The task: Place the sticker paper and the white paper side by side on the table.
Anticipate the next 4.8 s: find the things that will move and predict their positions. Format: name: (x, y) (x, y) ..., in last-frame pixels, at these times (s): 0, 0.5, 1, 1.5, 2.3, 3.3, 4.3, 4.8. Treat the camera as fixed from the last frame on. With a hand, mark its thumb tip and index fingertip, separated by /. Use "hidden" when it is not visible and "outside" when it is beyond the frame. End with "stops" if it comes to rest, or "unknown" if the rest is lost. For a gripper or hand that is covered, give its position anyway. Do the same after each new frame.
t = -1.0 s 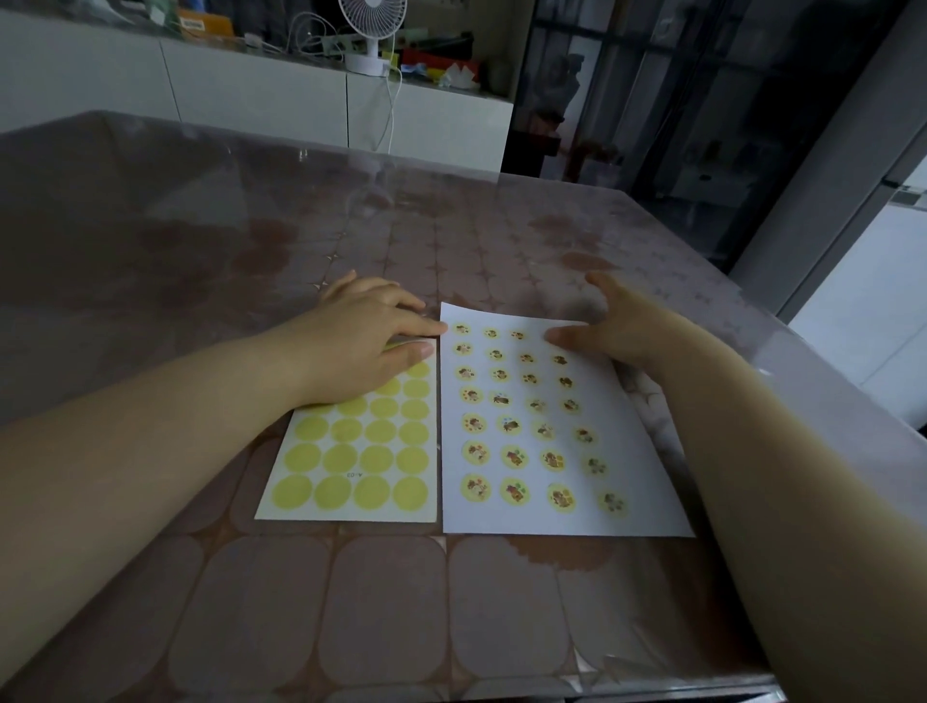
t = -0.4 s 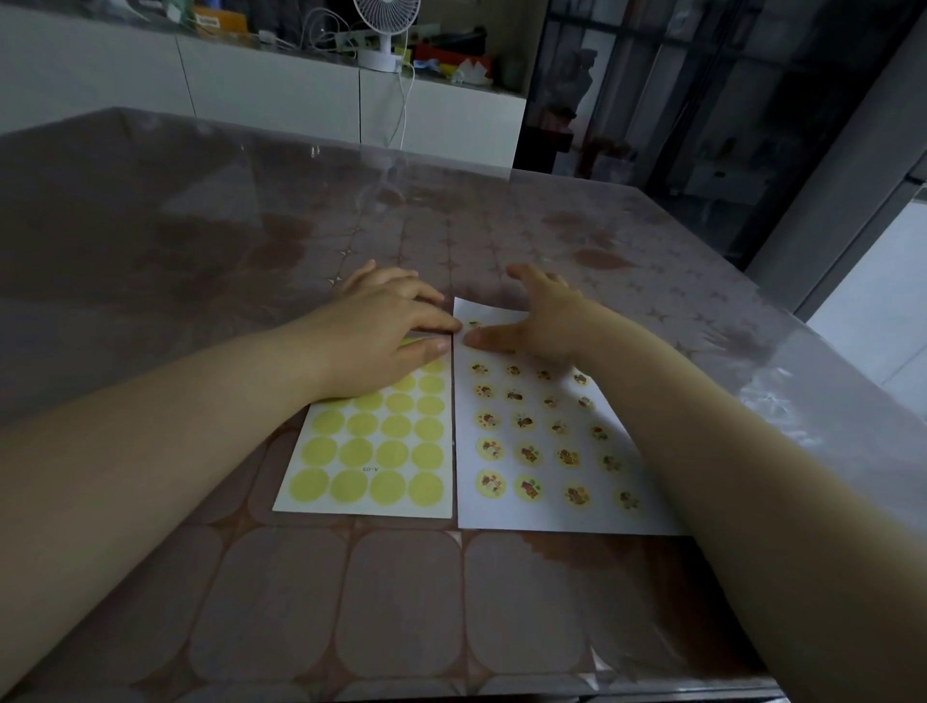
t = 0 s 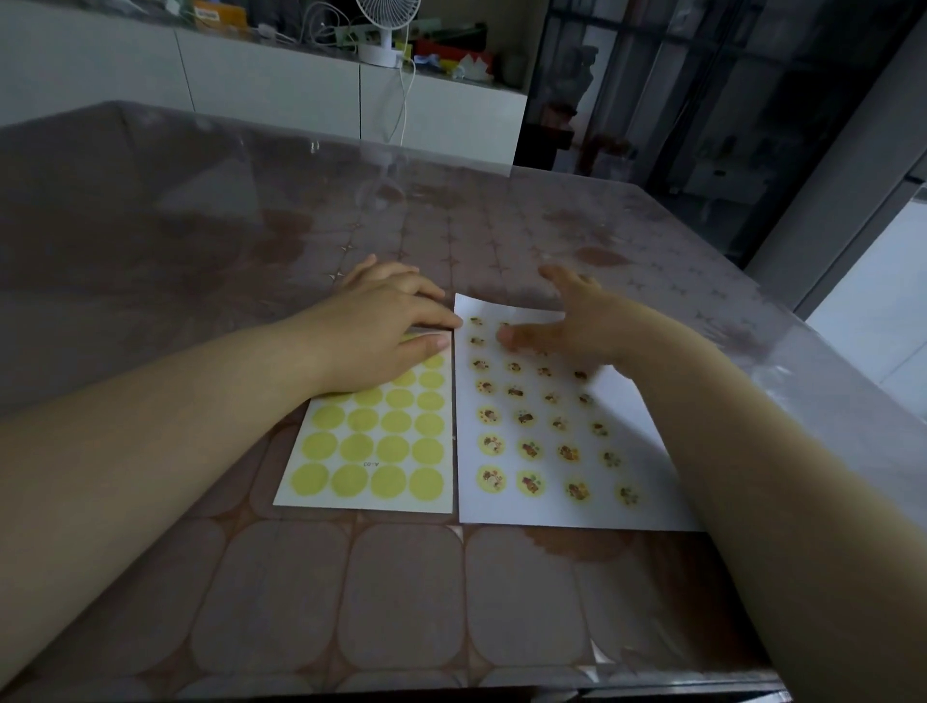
right hand: (492, 335)/(538, 261) (532, 326)/(575, 263) (555, 321)/(597, 264) (545, 325)/(589, 266) (497, 367)/(535, 275) (530, 336)/(562, 252) (539, 391)/(555, 288) (551, 393)/(565, 281)

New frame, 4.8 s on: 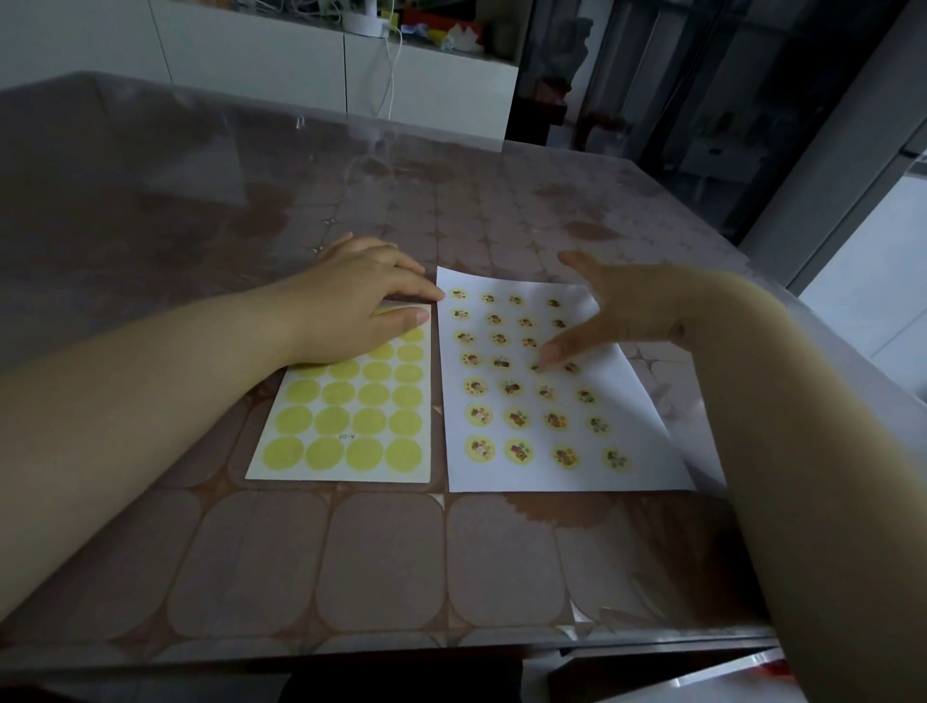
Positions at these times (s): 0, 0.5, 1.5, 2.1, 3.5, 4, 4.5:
right hand: (535, 364)/(552, 254) (516, 368)/(519, 227) (488, 395)/(493, 272) (538, 405)/(523, 276) (525, 422)/(486, 277) (553, 418)/(518, 294) (494, 437)/(438, 278)

